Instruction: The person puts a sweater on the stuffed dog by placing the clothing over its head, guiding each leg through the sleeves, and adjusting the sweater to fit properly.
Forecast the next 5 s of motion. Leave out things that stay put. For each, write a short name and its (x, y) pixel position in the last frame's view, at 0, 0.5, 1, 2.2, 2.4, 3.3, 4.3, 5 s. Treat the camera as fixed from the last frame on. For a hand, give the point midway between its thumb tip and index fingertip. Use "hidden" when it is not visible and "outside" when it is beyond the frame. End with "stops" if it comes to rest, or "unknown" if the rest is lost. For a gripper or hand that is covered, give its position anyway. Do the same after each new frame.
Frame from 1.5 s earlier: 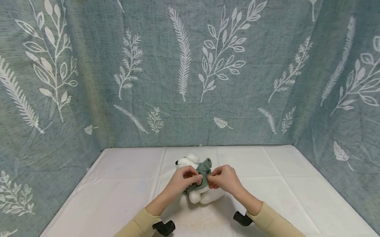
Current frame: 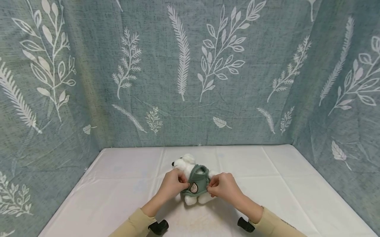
left hand: (180, 183) (183, 177) (189, 173) (188, 178) (188, 179) (192, 181) (185, 191) (191, 178)
right hand: (200, 187) (200, 182) (199, 161) (198, 176) (198, 177) (198, 172) stops

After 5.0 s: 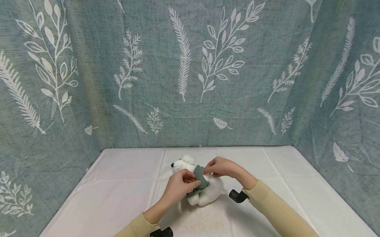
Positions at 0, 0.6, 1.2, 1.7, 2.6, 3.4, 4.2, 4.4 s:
small green sweater: (200, 180) (202, 180) (195, 180) (192, 181) stops
left hand: (191, 178) (192, 180) (185, 179) (185, 168) (186, 165) (181, 169) (175, 172) (170, 176)

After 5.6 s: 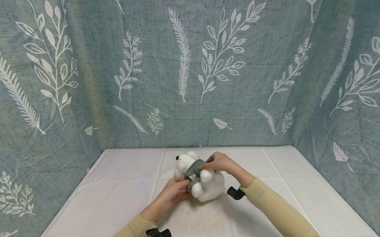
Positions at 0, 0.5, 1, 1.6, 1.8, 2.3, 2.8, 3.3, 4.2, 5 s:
white stuffed dog: (200, 178) (198, 170) (196, 169) (201, 175) (203, 177) (205, 178) (203, 178) (203, 178) (206, 187) (206, 188)
small green sweater: (194, 172) (197, 165) (196, 164) (205, 170) (208, 171) (210, 170) (207, 169) (204, 166) (203, 178) (203, 178)
left hand: (183, 179) (180, 166) (181, 160) (193, 164) (198, 165) (200, 166) (184, 159) (188, 167) (191, 179) (188, 172)
right hand: (194, 165) (200, 164) (201, 166) (203, 178) (206, 181) (209, 180) (213, 166) (205, 166) (204, 161) (209, 170)

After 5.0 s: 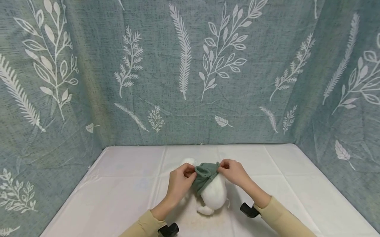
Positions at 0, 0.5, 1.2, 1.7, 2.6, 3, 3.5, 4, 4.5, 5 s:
left hand: (189, 170) (189, 169) (189, 165) (187, 163) (195, 172) (197, 171) (198, 172) (196, 174) stops
right hand: (210, 168) (215, 169) (214, 173) (209, 164) (201, 173) (201, 172) (201, 167) (199, 173) (203, 176) (205, 177)

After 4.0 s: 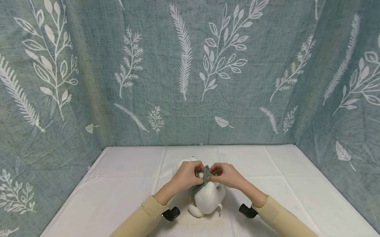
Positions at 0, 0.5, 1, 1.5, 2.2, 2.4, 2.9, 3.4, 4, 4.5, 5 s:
right hand: (199, 174) (203, 177) (205, 178) (206, 180) (205, 180) (206, 182) (206, 182) (203, 179) (204, 181) stops

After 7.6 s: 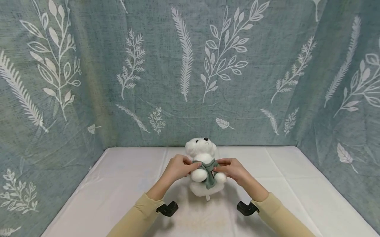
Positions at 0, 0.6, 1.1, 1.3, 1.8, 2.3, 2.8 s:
white stuffed dog: (205, 169) (208, 163) (206, 168) (205, 170) (202, 176) stops
small green sweater: (208, 171) (208, 173) (206, 180) (205, 182) (204, 188) stops
left hand: (190, 165) (193, 165) (191, 169) (190, 171) (187, 177) (177, 155) (197, 157)
right hand: (206, 163) (210, 165) (211, 173) (210, 176) (209, 181) (208, 163) (197, 157)

